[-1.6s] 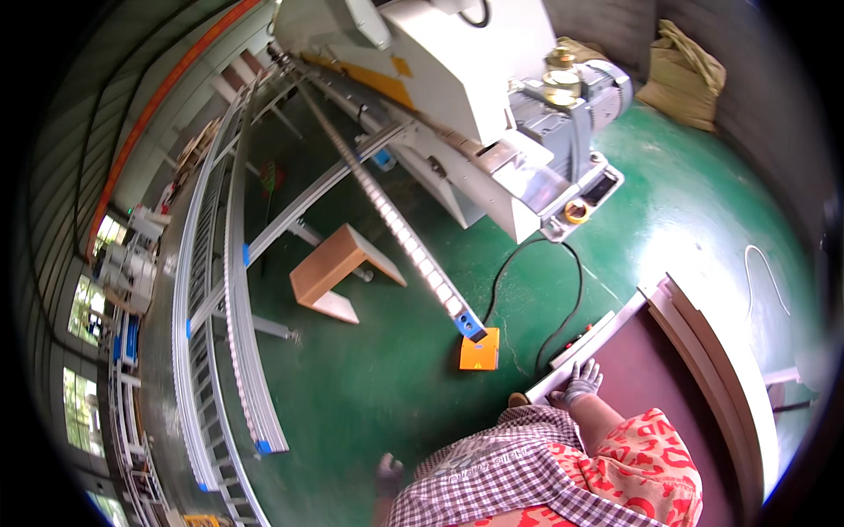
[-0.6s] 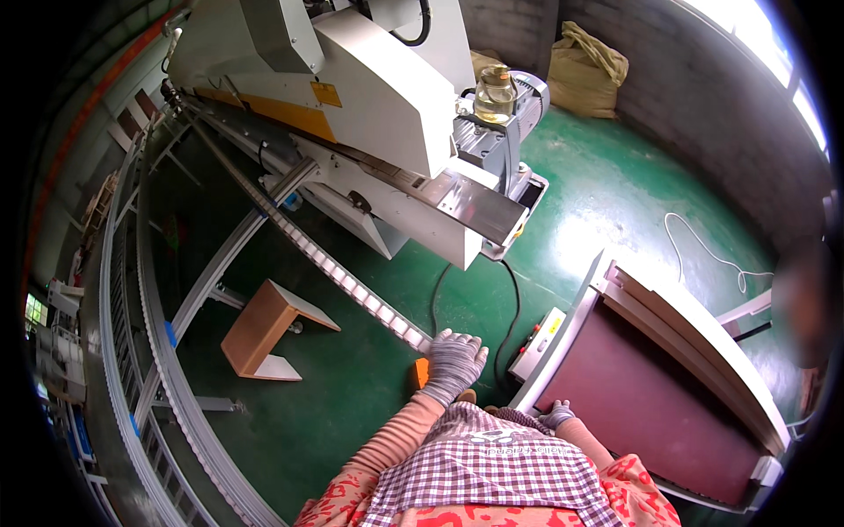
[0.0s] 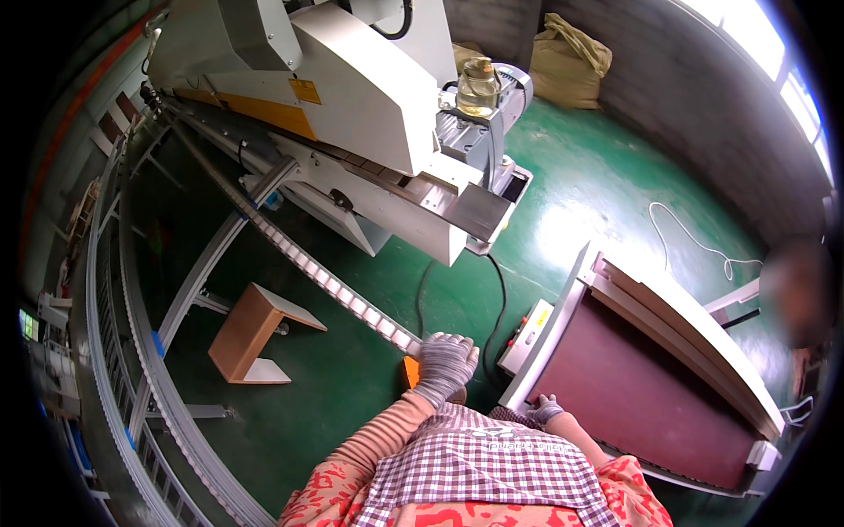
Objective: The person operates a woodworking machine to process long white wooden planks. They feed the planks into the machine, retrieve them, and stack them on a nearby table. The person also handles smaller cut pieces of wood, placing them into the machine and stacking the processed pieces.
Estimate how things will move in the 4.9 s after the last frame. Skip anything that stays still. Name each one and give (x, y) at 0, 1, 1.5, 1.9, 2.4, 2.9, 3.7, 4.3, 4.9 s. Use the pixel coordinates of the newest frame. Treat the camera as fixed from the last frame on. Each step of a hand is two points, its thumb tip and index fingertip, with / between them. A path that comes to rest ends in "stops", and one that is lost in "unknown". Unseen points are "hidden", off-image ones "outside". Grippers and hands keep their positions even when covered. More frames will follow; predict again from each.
long white wooden plank: (448, 171) (448, 171) (448, 171) (586, 252) (593, 261) (598, 265) (618, 274) (611, 275) (655, 317)
left hand: (475, 349)/(467, 346) (458, 339)/(451, 334) (459, 339)/(451, 335) (456, 341)/(450, 335) (455, 343)/(449, 338) (453, 345)/(447, 340) (454, 344)/(446, 339) (442, 338)/(435, 332) (471, 255)/(486, 201)
right hand: (523, 414)/(539, 398) (582, 288)/(567, 279) (575, 284)/(583, 268) (596, 255)/(601, 239) (609, 257)/(609, 263) (578, 238)/(578, 245) (552, 259)/(560, 231) (615, 296)/(616, 264) (667, 330)/(664, 309)

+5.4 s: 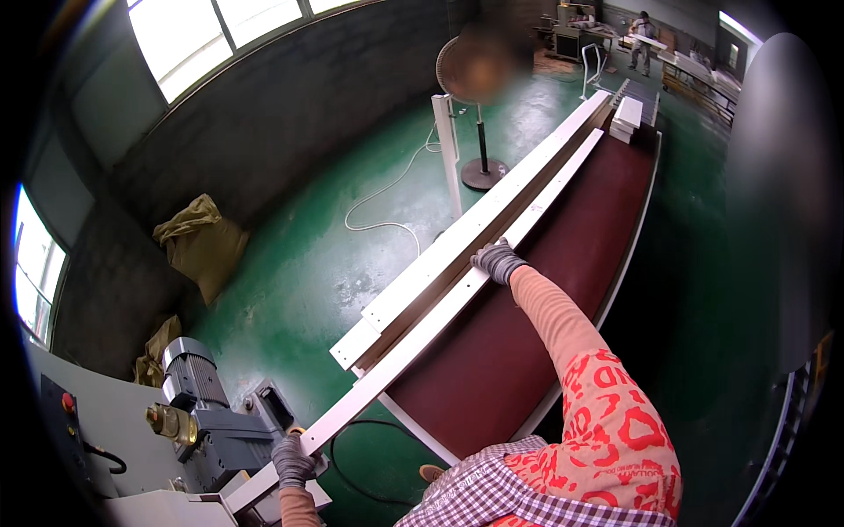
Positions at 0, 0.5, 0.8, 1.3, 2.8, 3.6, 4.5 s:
left hand: (317, 452)/(300, 440) (347, 438)/(330, 433) (359, 432)/(340, 424) (426, 369)/(405, 345) (447, 463)/(430, 455) outside outside
right hand: (487, 264)/(477, 262) (492, 248)/(488, 248) (510, 245)/(509, 228) (444, 325)/(440, 325) (525, 415)/(525, 411) (505, 417)/(496, 398) (502, 426)/(495, 402)

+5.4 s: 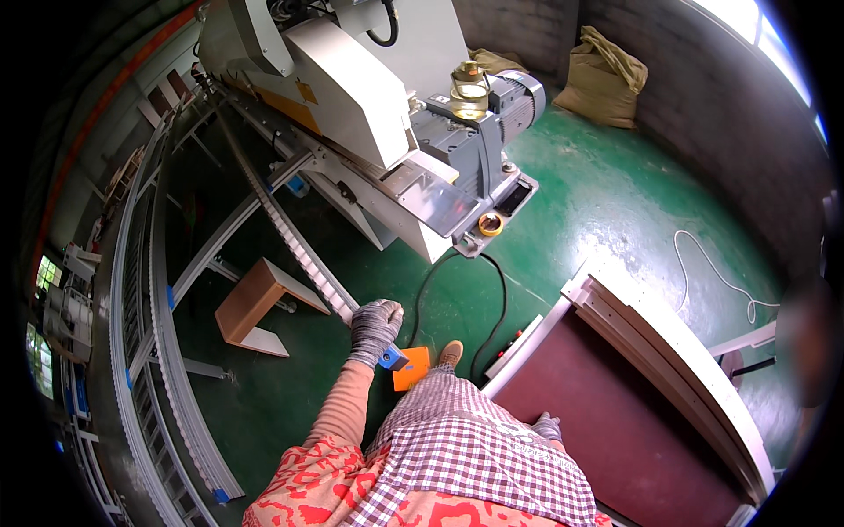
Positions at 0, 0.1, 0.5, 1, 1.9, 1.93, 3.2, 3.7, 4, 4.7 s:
long white wooden plank: hidden hidden hidden (492, 216) (492, 216) (492, 216) (561, 264) (570, 274) (577, 280) (635, 331)
right hand: (523, 426)/(546, 416) (523, 426)/(546, 416) (521, 425)/(546, 416) (521, 422)/(545, 415) (547, 296)/(540, 281) (548, 294)/(543, 279) (573, 285)/(569, 273) (558, 271)/(551, 259) (559, 271)/(555, 259) (561, 261)/(547, 257)

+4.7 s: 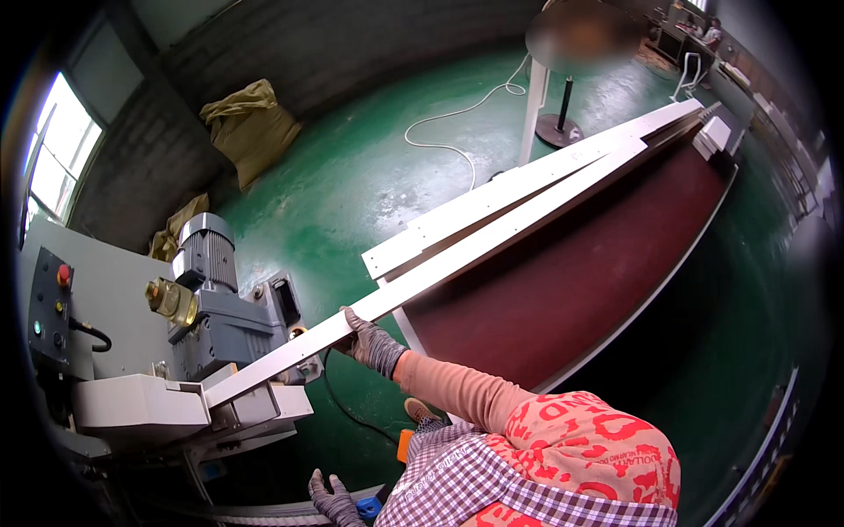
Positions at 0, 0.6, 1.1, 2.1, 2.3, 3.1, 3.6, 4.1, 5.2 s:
long white wooden plank: (456, 257) (496, 240) (504, 241) (539, 238) (562, 240) (544, 221) (487, 252) stops
left hand: (331, 475)/(315, 467) (293, 386)/(258, 349) (286, 374)/(265, 343) (388, 346)/(369, 300) (344, 369)/(326, 339) (408, 377)/(385, 348) (390, 445)/(368, 429) (336, 468)/(314, 462) (342, 466)/(330, 467)
right hand: (350, 306)/(343, 314) (457, 248)/(438, 253) (536, 211)/(518, 214) (537, 224)/(533, 220) (563, 218)/(557, 216) (498, 246)/(501, 240) (488, 285)/(479, 288) (513, 361)/(513, 365) (468, 337)/(462, 341)

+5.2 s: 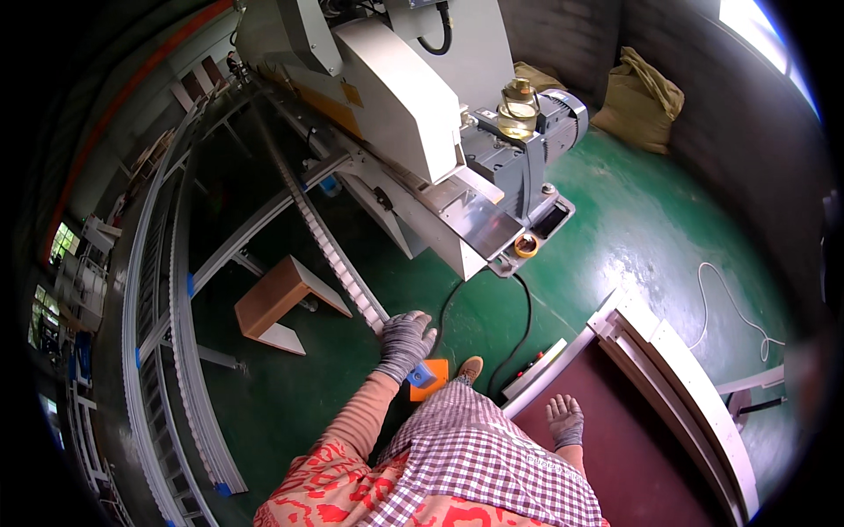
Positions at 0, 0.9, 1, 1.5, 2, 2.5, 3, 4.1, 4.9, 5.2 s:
right hand: (574, 399)/(565, 394) (583, 368)/(565, 359) (583, 369)/(565, 360) (578, 370)/(563, 362) (565, 383)/(553, 378) (570, 379)/(557, 372) (573, 370)/(559, 361) (566, 344)/(554, 332) (557, 326)/(548, 310) (557, 315)/(544, 301)

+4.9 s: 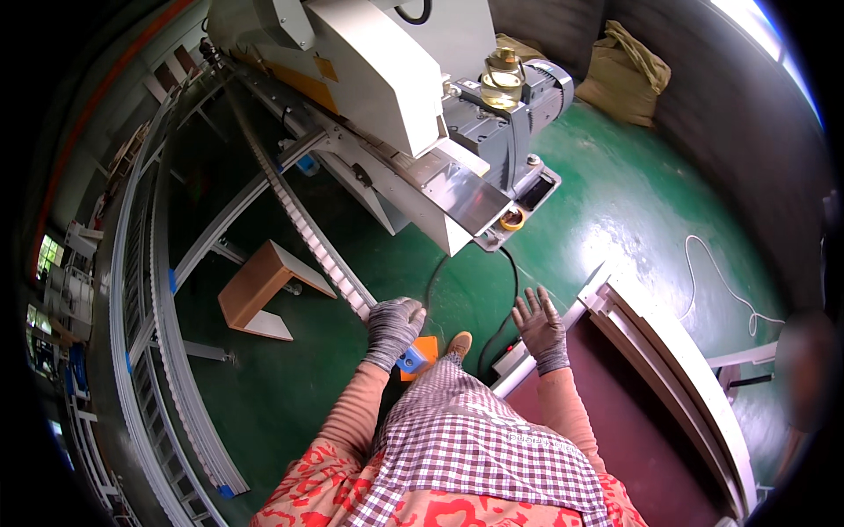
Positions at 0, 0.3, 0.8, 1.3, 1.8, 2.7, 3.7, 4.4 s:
shorter white wooden plank: hidden hidden hidden (455, 164) (455, 164) (546, 233) (568, 283) (585, 400)
left hand: (423, 310)/(417, 306) (420, 310)/(415, 305) (418, 310)/(413, 305) (417, 311)/(412, 306) (416, 311)/(411, 307) (416, 311)/(412, 307) (435, 310)/(436, 267) (514, 359)/(537, 330)
right hand: (549, 302)/(538, 285) (548, 291)/(534, 276) (547, 279)/(533, 265) (548, 276)/(536, 262) (538, 278)/(540, 260) (586, 280)/(589, 265) (650, 360)/(639, 350) (592, 407)/(584, 399)

